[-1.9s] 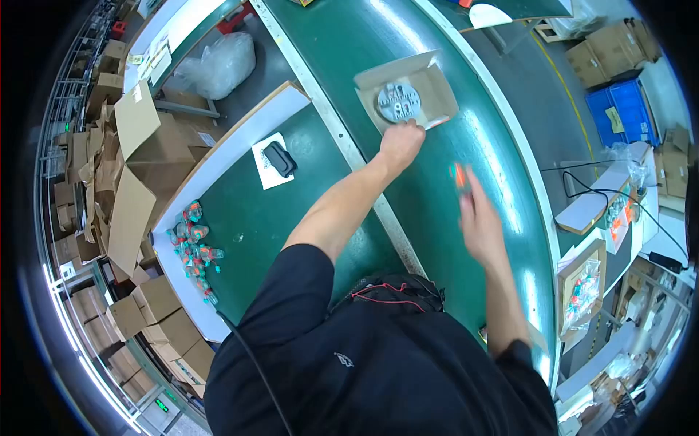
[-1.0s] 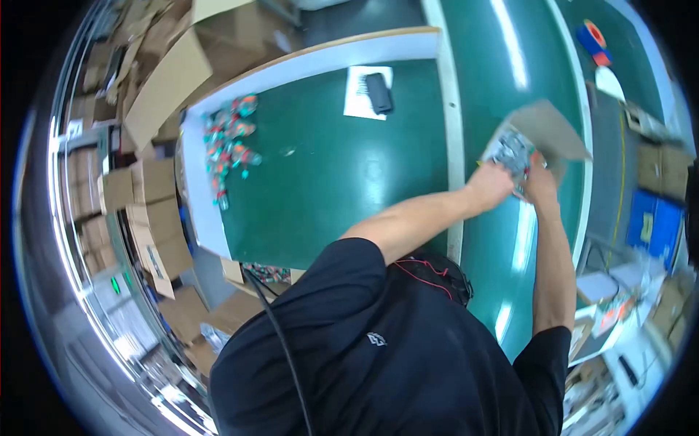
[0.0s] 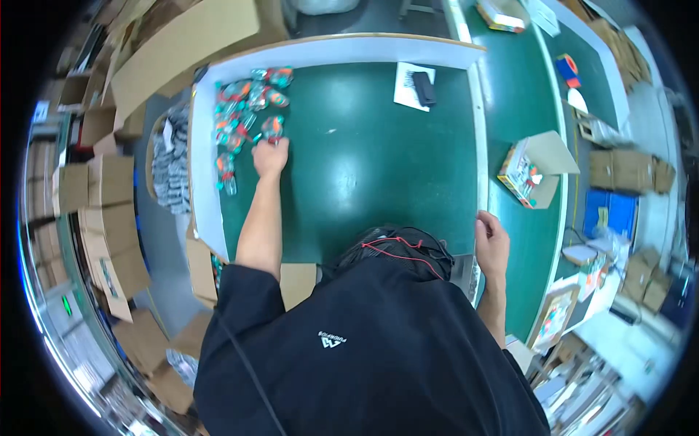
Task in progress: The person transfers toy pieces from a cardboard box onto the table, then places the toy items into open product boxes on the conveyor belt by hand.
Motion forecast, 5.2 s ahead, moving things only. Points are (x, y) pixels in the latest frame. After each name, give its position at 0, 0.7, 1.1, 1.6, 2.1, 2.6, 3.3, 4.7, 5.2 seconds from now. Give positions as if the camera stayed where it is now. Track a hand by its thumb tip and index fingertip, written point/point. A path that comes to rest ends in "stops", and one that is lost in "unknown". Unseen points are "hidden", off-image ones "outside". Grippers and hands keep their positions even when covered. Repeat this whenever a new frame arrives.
black phone: (424, 88) (424, 88) (422, 82) (439, 84) stops
white printed paper sheet: (413, 87) (413, 87) (412, 80) (413, 119) (441, 245) (468, 297) (486, 327) (493, 328) (491, 313)
left hand: (284, 141)/(271, 145) (365, 115)/(359, 114) (409, 92)/(398, 90) (399, 129)/(402, 122) (442, 231)/(449, 223) (455, 282)/(462, 273) (464, 307)/(467, 297) (487, 307)/(486, 303) (489, 299)/(486, 294)
right hand: (483, 222)/(484, 214) (428, 119)/(427, 105) (423, 96)/(437, 81) (429, 124)/(422, 117) (460, 252)/(458, 236) (476, 307)/(475, 295) (493, 328)/(494, 321) (490, 335)/(495, 328) (490, 330)/(489, 317)

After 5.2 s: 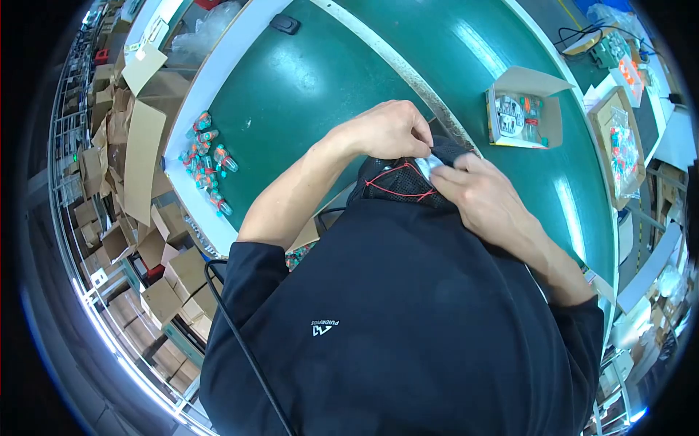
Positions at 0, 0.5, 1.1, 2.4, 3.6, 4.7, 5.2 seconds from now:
open product box with grey disc: (525, 110) (525, 110) (545, 139) (592, 241) stops
clear toy with teal and orange parts: (225, 158) (225, 158) hidden (232, 141) outside hidden (478, 46)
open product box with grey disc: outside outside outside outside (438, 26) (449, 25) (472, 37)
clear toy with teal and orange parts: hidden hidden hidden hidden hidden (204, 141) (234, 164)
left hand: (421, 149)/(422, 146) (418, 151)/(416, 149) (515, 146)/(496, 142) (239, 143)/(241, 151) (446, 46)/(444, 46) (204, 134)/(212, 144) (219, 164)/(227, 169)
right hand: (454, 188)/(434, 172) (451, 196)/(446, 179) (574, 165)/(587, 160) (306, 87)/(307, 75) (456, 12)/outside (372, 42)/(369, 30) (242, 173)/(228, 154)

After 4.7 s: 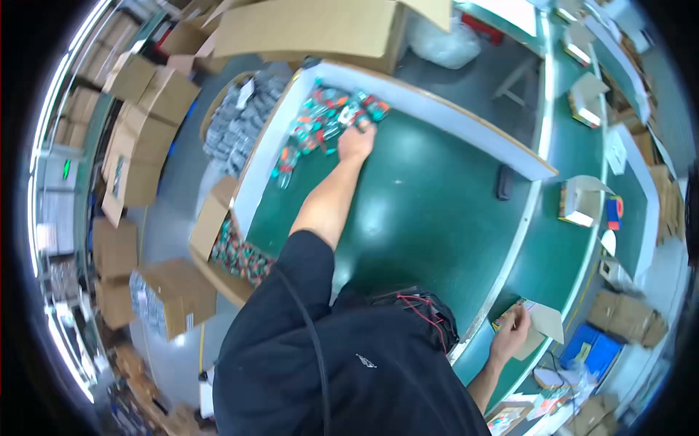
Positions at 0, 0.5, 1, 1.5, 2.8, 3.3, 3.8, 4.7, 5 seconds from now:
open product box with grey disc: (529, 327) (524, 345) (524, 345) (524, 345) (489, 371) (492, 396) (492, 396) hidden hidden
clear toy with teal and orange parts: (358, 123) (392, 260) (535, 330) (588, 252) hidden hidden hidden hidden hidden
open product box with grey disc: (582, 202) (582, 202) (582, 202) (577, 233) (562, 263) (562, 287) (559, 298) hidden hidden
left hand: (370, 126)/(356, 132) (391, 249)/(380, 247) (546, 272)/(546, 264) (552, 254)/(551, 253) (543, 245)/(543, 246) (535, 262)/(547, 264) (368, 293)/(377, 284) (259, 316)/(285, 317) (241, 358)/(249, 343)
right hand: (513, 314)/(521, 305) (387, 275)/(393, 235) (523, 337)/(538, 329) (585, 263)/(591, 257) (472, 372)/(473, 372) (465, 390)/(470, 390) (444, 374)/(443, 369) (294, 334)/(294, 313) (262, 358)/(244, 338)

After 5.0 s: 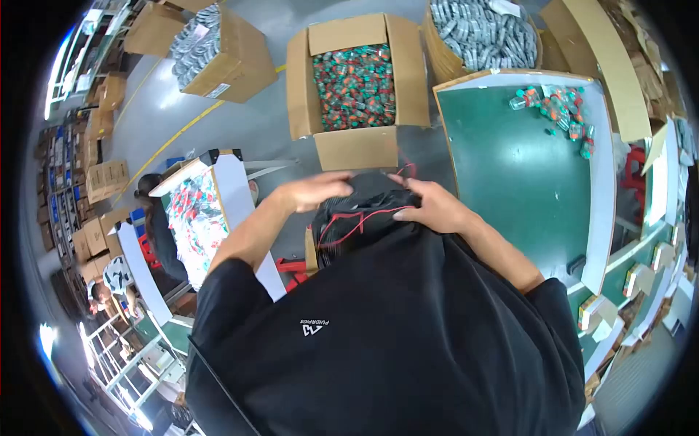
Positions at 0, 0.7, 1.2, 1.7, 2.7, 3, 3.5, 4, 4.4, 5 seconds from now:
bunch of clear, teal and orange toys: hidden hidden hidden hidden hidden (355, 104) (354, 113) (353, 105) (352, 104) (339, 78)
left hand: (352, 190)/(352, 177) (352, 243)/(351, 247) (366, 291)/(374, 285) (344, 233)/(348, 219) (335, 112)/(321, 116) (335, 100)/(321, 110) (340, 99)/(329, 111) (346, 98)/(340, 108) (345, 98)/(343, 106) (339, 78)/(334, 81)
right hand: (398, 217)/(390, 176) (397, 263)/(377, 235) (502, 189)/(495, 168) (532, 143)/(522, 132) (380, 90)/(391, 95) (373, 82)/(383, 85) (363, 101)/(374, 103) (354, 90)/(359, 94) (354, 94)/(358, 98) (349, 77)/(351, 79)

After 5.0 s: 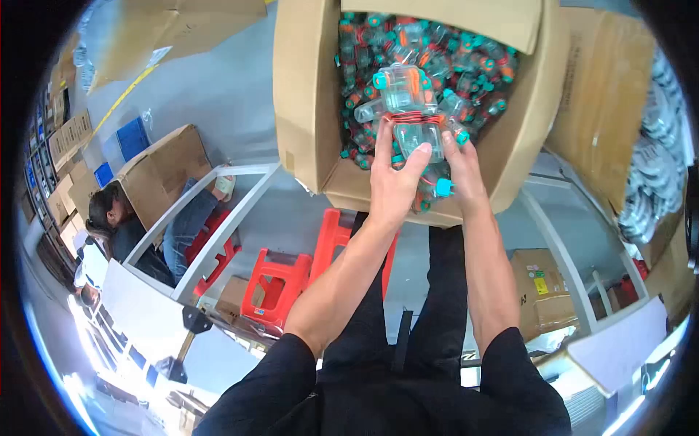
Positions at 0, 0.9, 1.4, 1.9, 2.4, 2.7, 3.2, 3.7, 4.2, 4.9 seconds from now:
bunch of clear, teal and orange toys: (417, 129) hidden outside (598, 373) (581, 395) (584, 413) hidden hidden hidden hidden

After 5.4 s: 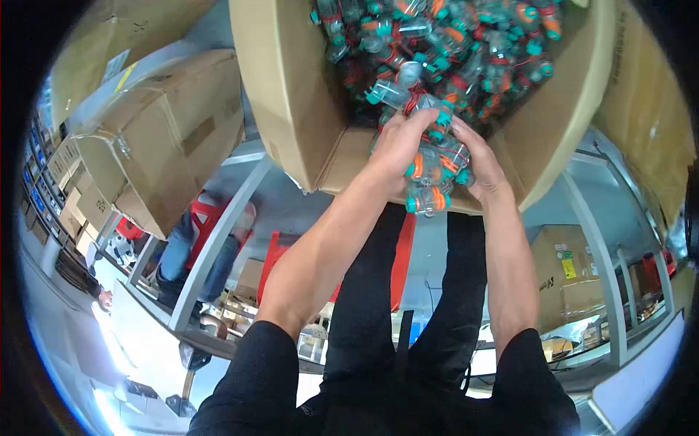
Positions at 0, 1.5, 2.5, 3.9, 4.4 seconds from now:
bunch of clear, teal and orange toys: (431, 153) (609, 401) (597, 378) stops
clear toy with teal and orange parts: hidden hidden outside (403, 397) hidden
open product box with grey disc: (501, 408) (501, 408) (501, 408) (408, 369) (401, 373)
left hand: (431, 109)/(433, 119) (611, 418)/(611, 410) outside (417, 396)/(417, 393) (407, 396)/(407, 392)
right hand: (456, 123)/(439, 113) (599, 419)/(605, 400) outside/(474, 433) (407, 394)/(409, 397) (404, 390)/(404, 390)

